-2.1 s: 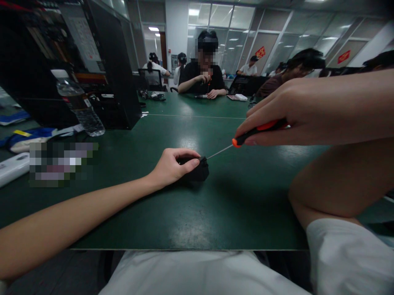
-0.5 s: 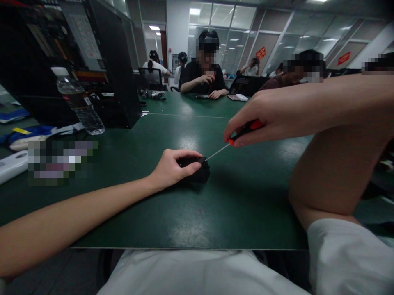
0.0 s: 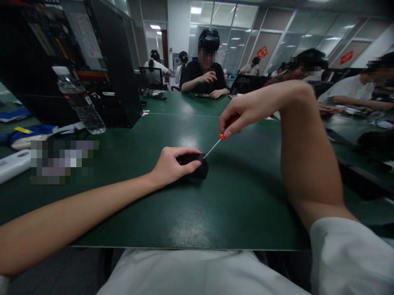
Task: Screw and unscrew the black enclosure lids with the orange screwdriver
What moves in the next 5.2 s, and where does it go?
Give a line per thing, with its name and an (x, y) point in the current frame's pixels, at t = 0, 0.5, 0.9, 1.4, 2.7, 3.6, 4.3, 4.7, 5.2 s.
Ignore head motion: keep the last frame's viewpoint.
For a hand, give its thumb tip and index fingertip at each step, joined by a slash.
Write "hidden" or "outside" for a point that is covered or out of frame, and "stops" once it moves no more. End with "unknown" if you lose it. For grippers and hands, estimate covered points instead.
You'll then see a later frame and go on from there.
orange and black screwdriver: (224, 135) (217, 162) (218, 164) (219, 166) (208, 165) (218, 161) (208, 159) stops
black enclosure base with green circuit board: (196, 173) (198, 176) (196, 180) (197, 178) (199, 183) (200, 184) (201, 182) (200, 178) (199, 177)
black enclosure lid: (194, 159) (196, 168) (194, 168) (196, 166) (197, 170) (198, 171) (200, 171) (200, 168) (200, 168)
left hand: (201, 163)/(201, 155) (207, 179)/(207, 165) (194, 179)/(197, 165) (196, 174)/(197, 163) (199, 180)/(200, 167) (199, 181)/(202, 167) (200, 181)/(203, 167) (190, 176)/(193, 162) (189, 175)/(192, 162)
right hand: (225, 139)/(224, 140) (215, 162)/(222, 168) (218, 167)/(214, 161) (219, 170)/(216, 164) (211, 172)/(203, 166) (218, 166)/(215, 161) (206, 186)/(206, 171) (209, 180)/(207, 168) (209, 178)/(207, 167)

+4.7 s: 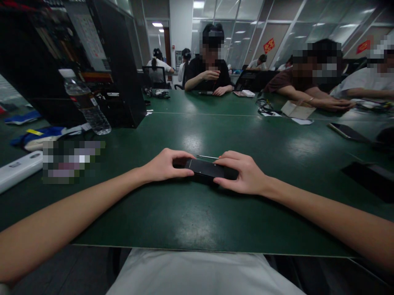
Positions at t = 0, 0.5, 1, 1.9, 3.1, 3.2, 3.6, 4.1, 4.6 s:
black enclosure lid: (206, 168) (205, 168) (205, 168) (206, 168) (208, 157) (208, 157) (207, 157) (207, 158) (206, 160)
left hand: (195, 176)/(198, 162) (194, 175)/(197, 162) (194, 175)/(197, 162) (195, 176)/(197, 162) (194, 157)/(194, 165) (195, 156)/(194, 164) (194, 156)/(193, 165) (194, 157)/(186, 168) (194, 160)/(183, 171)
right hand: (214, 180)/(212, 168) (215, 178)/(213, 167) (214, 179)/(213, 167) (216, 178)/(213, 167) (218, 160)/(229, 174) (218, 159)/(230, 173) (218, 162)/(230, 173) (218, 163)/(228, 173) (217, 165)/(224, 173)

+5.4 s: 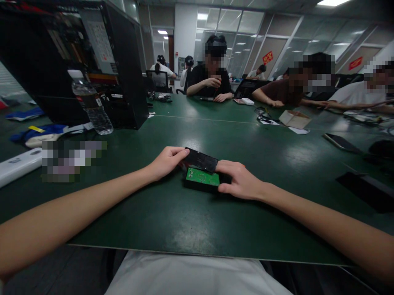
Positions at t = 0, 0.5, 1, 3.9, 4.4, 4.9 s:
black enclosure base with green circuit board: (203, 179) (263, 128) (327, 158) (328, 162) stops
black enclosure lid: (201, 160) (194, 151) (197, 154) (330, 156) stops
black enclosure base with green circuit board: (366, 193) (366, 193) (366, 193) (366, 193) (316, 188) (207, 188)
black enclosure lid: (368, 184) (368, 184) (368, 184) (368, 184) (317, 179) (207, 180)
left hand: (193, 152)/(191, 161) (187, 146)/(184, 149) (189, 148)/(188, 150) (203, 175)/(208, 178) (206, 176)/(210, 175) (203, 191)/(218, 175)
right hand: (212, 188)/(209, 177) (264, 138)/(264, 125) (324, 155)/(334, 154) (343, 147)/(346, 154) (323, 184)/(334, 191) (244, 172)/(238, 161)

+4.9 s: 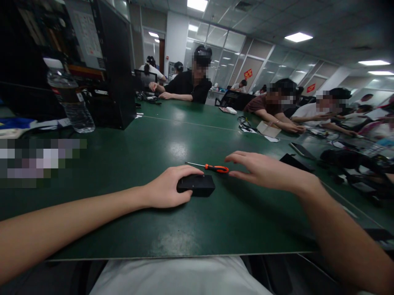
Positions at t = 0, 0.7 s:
orange and black screwdriver: (210, 167) (236, 142)
left hand: (191, 194)/(206, 178) (206, 193)/(207, 181)
right hand: (228, 174)/(224, 165) (238, 138)/(233, 135)

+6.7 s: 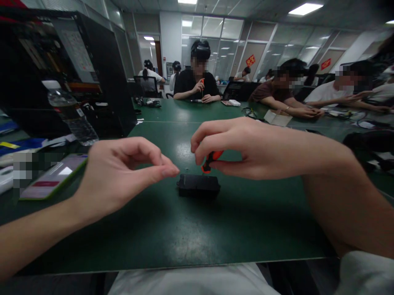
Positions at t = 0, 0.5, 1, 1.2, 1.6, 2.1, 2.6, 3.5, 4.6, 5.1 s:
orange and black screwdriver: (209, 161) (217, 167) (249, 171) (247, 172) (234, 173) (226, 172) (217, 170) (214, 173) (211, 166) (211, 166)
black enclosure base with green circuit board: (198, 190) (204, 190) (203, 190) (205, 190) (205, 191) (200, 191) (205, 193) (202, 191) (196, 185) (276, 171)
black enclosure lid: (199, 181) (204, 183) (203, 184) (204, 184) (204, 183) (197, 180) (202, 181) (198, 181) (185, 156) (198, 168)
left hand: (174, 168)/(158, 169) (214, 199)/(210, 174) (215, 193)/(209, 182) (215, 194)/(208, 182) (216, 197)/(210, 179) (197, 188)/(197, 176) (202, 190)/(203, 176) (198, 190)/(198, 176) (188, 157)/(187, 167) (197, 172)/(201, 174)
right hand: (212, 164)/(204, 170) (221, 171)/(219, 167) (248, 162)/(263, 168) (243, 164)/(257, 170) (230, 170)/(235, 172) (219, 164)/(229, 171) (213, 166)/(221, 169) (215, 180)/(208, 178) (204, 195)/(197, 170) (280, 181)/(273, 161)

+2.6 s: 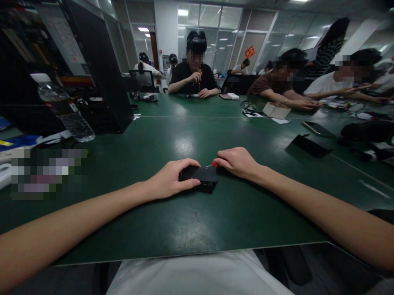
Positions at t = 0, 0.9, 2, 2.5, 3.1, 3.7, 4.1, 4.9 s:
orange and black screwdriver: (215, 164) (212, 166) (208, 159) stops
black enclosure base with green circuit board: (203, 186) (200, 184) (193, 179) (273, 162) (353, 172) (353, 172) (353, 172) (348, 175)
black enclosure lid: (199, 174) (196, 174) (182, 149) (196, 161) (203, 169) (290, 137) (352, 164) (349, 166)
left hand: (200, 183)/(201, 170) (196, 183)/(196, 170) (185, 151)/(185, 161) (195, 165)/(199, 168) (201, 172)/(206, 168) (206, 181)/(210, 174) (205, 181)/(211, 176) (206, 184)/(213, 182)
right hand: (211, 160)/(219, 163) (213, 173)/(206, 172) (201, 188)/(195, 164) (276, 172)/(270, 153) (279, 160)/(276, 154) (306, 150)/(300, 146) (359, 166)/(364, 167) (353, 164)/(356, 164)

